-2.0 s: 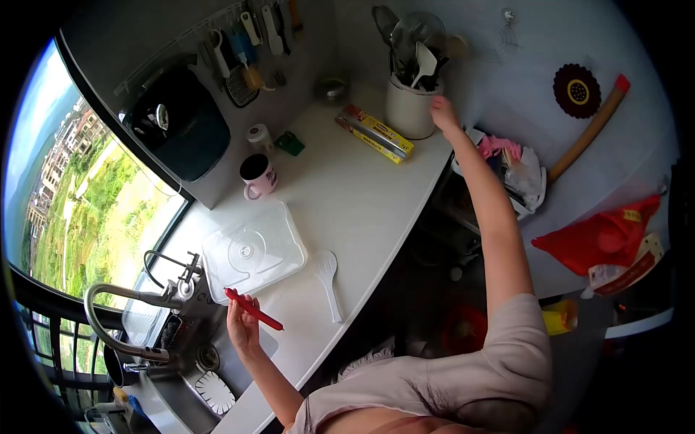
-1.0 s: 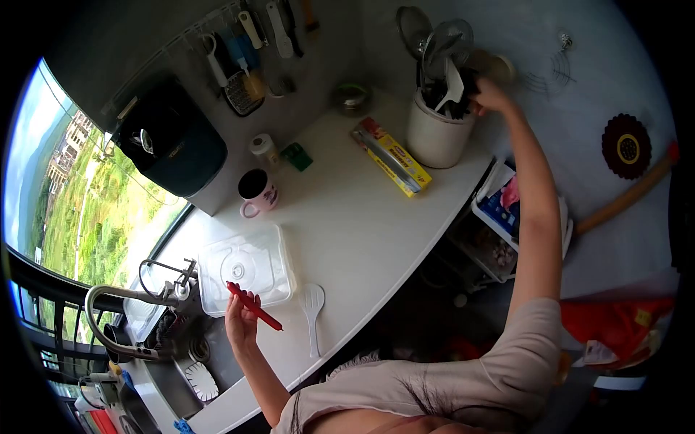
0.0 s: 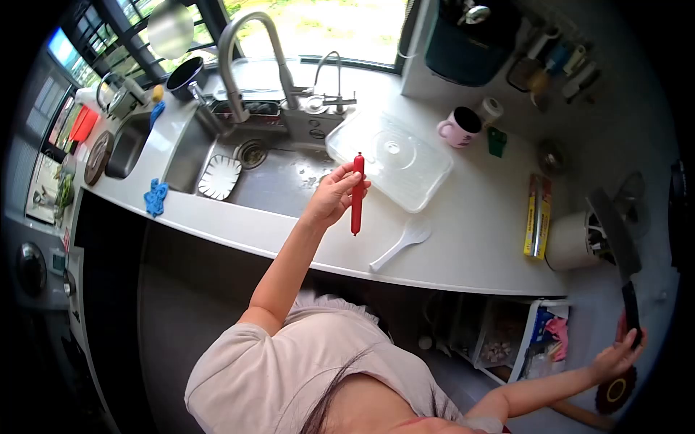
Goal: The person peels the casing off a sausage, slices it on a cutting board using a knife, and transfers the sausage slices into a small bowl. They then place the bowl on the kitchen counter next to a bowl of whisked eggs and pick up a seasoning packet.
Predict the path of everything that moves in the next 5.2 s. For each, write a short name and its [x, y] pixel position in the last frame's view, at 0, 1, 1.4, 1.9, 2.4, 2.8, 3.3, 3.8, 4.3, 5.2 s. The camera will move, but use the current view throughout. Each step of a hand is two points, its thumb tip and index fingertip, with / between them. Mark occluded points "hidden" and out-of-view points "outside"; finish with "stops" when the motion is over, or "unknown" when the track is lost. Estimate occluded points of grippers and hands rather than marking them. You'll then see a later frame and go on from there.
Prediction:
sausage: [357, 195] [107, 244] [92, 209] [85, 170] [88, 162] [86, 163] [86, 163] [86, 159] stops
black-handled cleaver: [621, 255] [127, 174] [109, 155] [105, 144] [107, 139] [108, 135] [114, 137] [97, 142] stops
left hand: [356, 173]/[360, 164] [101, 234]/[104, 226] [88, 200]/[91, 197] [84, 171]/[83, 168] [91, 157]/[88, 153] [101, 149]/[98, 149] [95, 152]/[94, 147] [89, 152]/[94, 150] stops
right hand: [632, 334]/[638, 323] [140, 183]/[145, 176] [113, 165]/[116, 166] [106, 153]/[109, 153] [107, 152]/[111, 152] [109, 149]/[112, 149] [114, 151]/[118, 151] [98, 153]/[101, 150] stops

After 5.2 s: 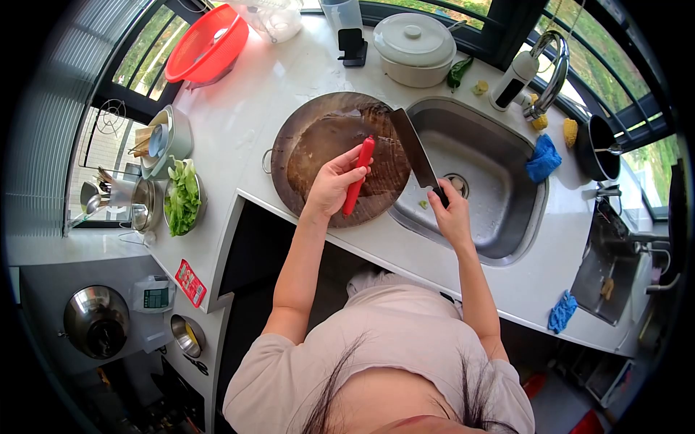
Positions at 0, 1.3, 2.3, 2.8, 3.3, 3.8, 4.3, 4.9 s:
sausage: [358, 176] [353, 177] [337, 177] [356, 186] [394, 179] [387, 177] [357, 177] [355, 178]
black-handled cleaver: [417, 155] [387, 163] [349, 116] [343, 114] [343, 114] [346, 115] [344, 116] [350, 139]
left hand: [363, 167]/[366, 147] [371, 169]/[369, 159] [337, 154]/[342, 149] [355, 159]/[368, 155] [388, 147]/[400, 146] [376, 152]/[382, 144] [341, 155]/[335, 147] [340, 159]/[337, 149]
right hand: [431, 192]/[433, 182] [408, 200]/[412, 192] [377, 135]/[366, 123] [369, 144]/[364, 142] [407, 175]/[409, 170] [409, 152]/[410, 133] [369, 146]/[368, 127] [366, 178]/[364, 172]

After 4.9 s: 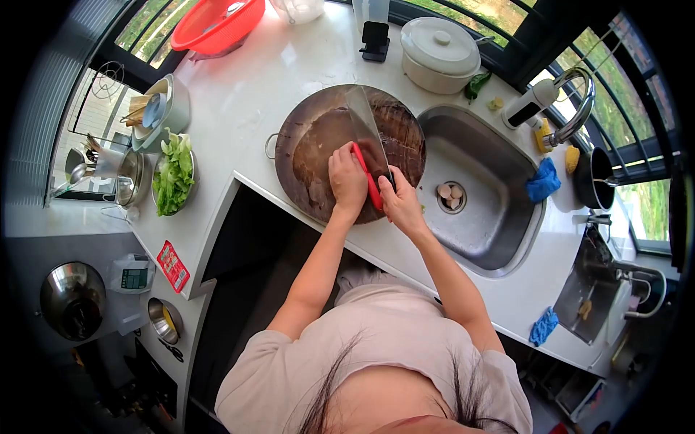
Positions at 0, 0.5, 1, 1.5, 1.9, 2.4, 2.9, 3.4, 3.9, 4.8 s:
sausage: [368, 177] [367, 176] [367, 177] [367, 175] [368, 176] [369, 175] [400, 176] [447, 193] [446, 198] [445, 219]
black-handled cleaver: [368, 136] [364, 125] [367, 134] [359, 119] [350, 110] [357, 110] [364, 118] stops
left hand: [354, 154]/[351, 144] [354, 155]/[351, 145] [354, 155]/[350, 146] [354, 155]/[350, 146] [355, 155]/[350, 146] [356, 153]/[341, 143] [393, 161]/[391, 148] [435, 179]/[434, 177] [433, 191]/[432, 195] [432, 192]/[432, 197]
right hand: [381, 178]/[378, 171] [374, 169]/[375, 160] [380, 174]/[377, 169] [372, 158]/[369, 154] [364, 142]/[361, 147] [378, 142]/[379, 127] [397, 174]/[395, 158] [440, 197]/[445, 181] [444, 208]/[444, 191] [449, 204]/[439, 195]

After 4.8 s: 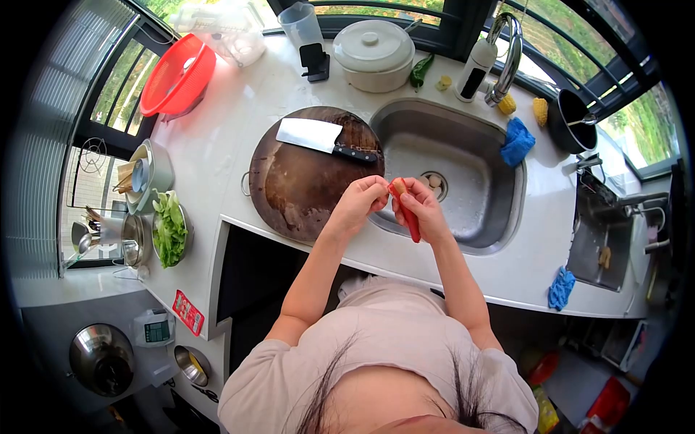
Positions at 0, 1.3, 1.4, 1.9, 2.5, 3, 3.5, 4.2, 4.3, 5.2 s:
sausage: [406, 208] [403, 199] [403, 200] [402, 210] [406, 203] [410, 200] [416, 197] [413, 180] [412, 181] [425, 183]
red sausage casing: hidden hidden hidden hidden hidden [406, 203] [414, 198] [415, 193] [414, 192] [427, 191]
left hand: [386, 187]/[387, 191] [389, 190]/[393, 191] [391, 191]/[393, 191] [387, 192]/[390, 194] [396, 201]/[394, 201] [393, 201]/[398, 204] [404, 191]/[408, 176] [408, 206]/[411, 202] [405, 198]/[407, 195] [416, 199]/[418, 194]
right hand: [404, 193]/[394, 187] [407, 197]/[398, 187] [406, 198]/[398, 189] [403, 220]/[399, 207] [409, 208]/[405, 198] [411, 210]/[414, 180] [414, 188]/[412, 168] [414, 193]/[410, 192] [414, 194]/[412, 192] [427, 196]/[426, 186]

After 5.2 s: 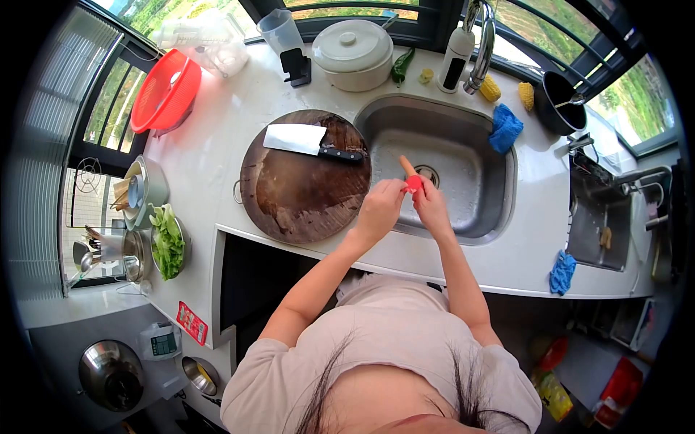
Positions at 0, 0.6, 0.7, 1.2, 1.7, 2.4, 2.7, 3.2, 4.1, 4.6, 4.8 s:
sausage: [412, 177] [385, 156] [350, 154] [319, 176] [316, 179] [329, 194] [327, 196] [331, 194] [312, 198] [295, 183] [293, 182]
black-handled cleaver: [304, 141] [304, 141] [304, 141] [304, 141] [304, 141] [304, 141] [304, 141] [304, 141] [302, 140] [317, 150] [320, 153]
red sausage casing: [414, 184] [396, 195] [373, 192] [344, 208] [339, 191] [360, 222] [362, 222] [379, 229] [399, 164] stops
left hand: [403, 193]/[404, 188] [397, 225]/[403, 221] [379, 220]/[382, 214] [347, 207]/[315, 195] [338, 205]/[333, 208] [359, 232]/[358, 231] [354, 231]/[355, 228] [373, 236]/[375, 235] [320, 206]/[330, 186] [293, 191]/[293, 179] [293, 188]/[292, 174]
right hand: [415, 190]/[414, 180] [386, 183]/[383, 167] [365, 183]/[360, 173] [342, 199]/[342, 177] [341, 195]/[343, 191] [334, 188]/[341, 185] [347, 211]/[356, 203] [347, 211]/[353, 209] [347, 159]/[334, 147] [342, 166]/[331, 151] [348, 174]/[346, 162]

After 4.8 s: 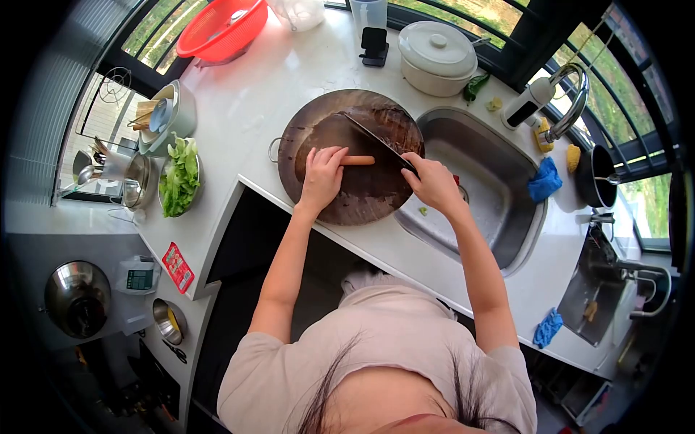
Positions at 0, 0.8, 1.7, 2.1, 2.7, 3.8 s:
black-handled cleaver: [379, 141] [363, 152] [359, 150] [360, 150] [356, 151] [352, 151]
left hand: [342, 166]/[347, 152] [357, 166]/[368, 159] [358, 166]/[365, 160] [357, 166]/[365, 161] [355, 167]/[364, 161] [350, 167]/[358, 162]
right hand: [406, 173]/[406, 160] [394, 174]/[403, 175] [392, 173]/[401, 174] [390, 174]/[398, 176] [389, 174]/[398, 176] [383, 175]/[391, 178]

